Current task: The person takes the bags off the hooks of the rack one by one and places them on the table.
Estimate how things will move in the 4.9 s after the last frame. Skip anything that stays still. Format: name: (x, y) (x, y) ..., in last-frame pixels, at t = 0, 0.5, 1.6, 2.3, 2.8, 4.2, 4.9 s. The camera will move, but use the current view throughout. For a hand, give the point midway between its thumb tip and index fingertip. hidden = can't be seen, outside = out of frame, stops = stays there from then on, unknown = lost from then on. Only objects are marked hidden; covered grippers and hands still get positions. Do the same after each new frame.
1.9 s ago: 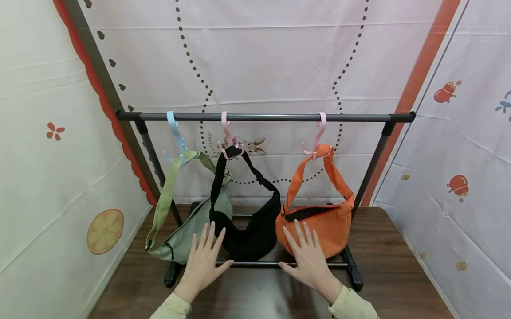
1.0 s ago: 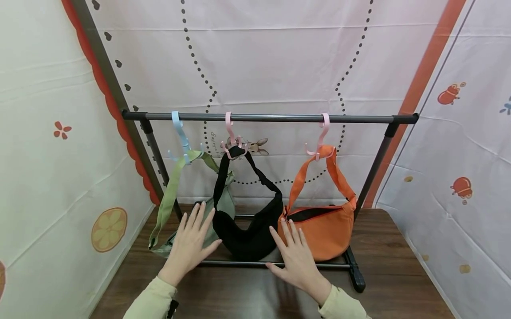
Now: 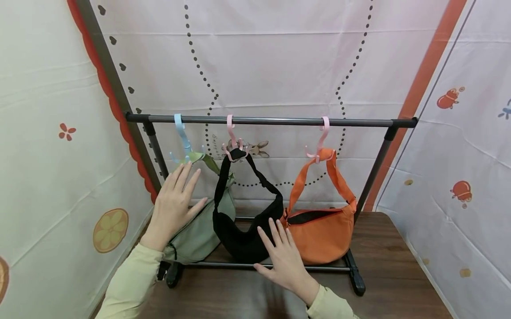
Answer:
left hand: (199, 184) (187, 162) (175, 122) stops
right hand: (252, 247) (245, 251) (240, 259) (218, 240) (196, 210) (200, 157) (198, 142)

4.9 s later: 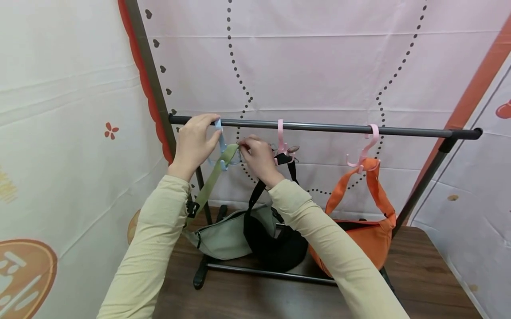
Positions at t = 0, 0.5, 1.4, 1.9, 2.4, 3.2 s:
light green sling bag: (228, 237) (231, 240) (227, 238) (235, 244) (233, 249) (227, 242)
left hand: (216, 122) (217, 122) (216, 122) (212, 124) (209, 190) (194, 269)
right hand: (235, 144) (228, 142) (231, 136) (232, 145) (228, 143) (225, 137)

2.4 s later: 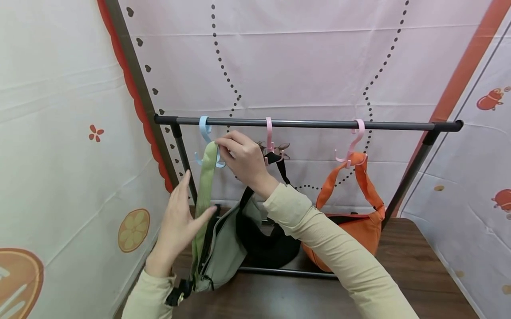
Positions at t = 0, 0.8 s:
left hand: (197, 190) (187, 270)

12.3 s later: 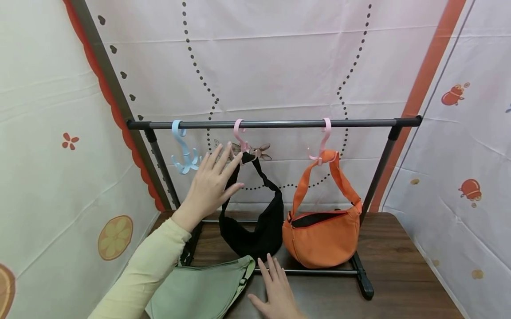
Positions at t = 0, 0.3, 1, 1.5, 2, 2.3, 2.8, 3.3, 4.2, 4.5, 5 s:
left hand: (240, 170) (239, 146) (238, 129) stops
right hand: (249, 276) (246, 280) (242, 291) (244, 283) (250, 248) (251, 232) (255, 202) (256, 166) (256, 144) (252, 138) (249, 140)

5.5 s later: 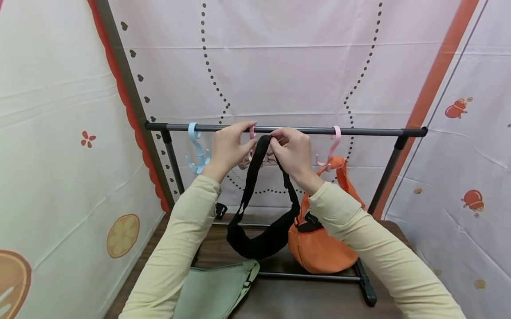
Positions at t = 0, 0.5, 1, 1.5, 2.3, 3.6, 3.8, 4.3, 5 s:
black sling bag: (263, 244) (266, 243) (267, 242) (265, 243) (264, 243) (251, 245) (249, 248) (243, 259) (242, 267)
left hand: (253, 130) (244, 152) (238, 210) (229, 236) (236, 245) (216, 253) (213, 256) (201, 261) (202, 270)
right hand: (268, 136) (269, 131) (269, 133) (268, 132) (267, 128) (272, 139) (273, 147) (273, 172) (277, 198)

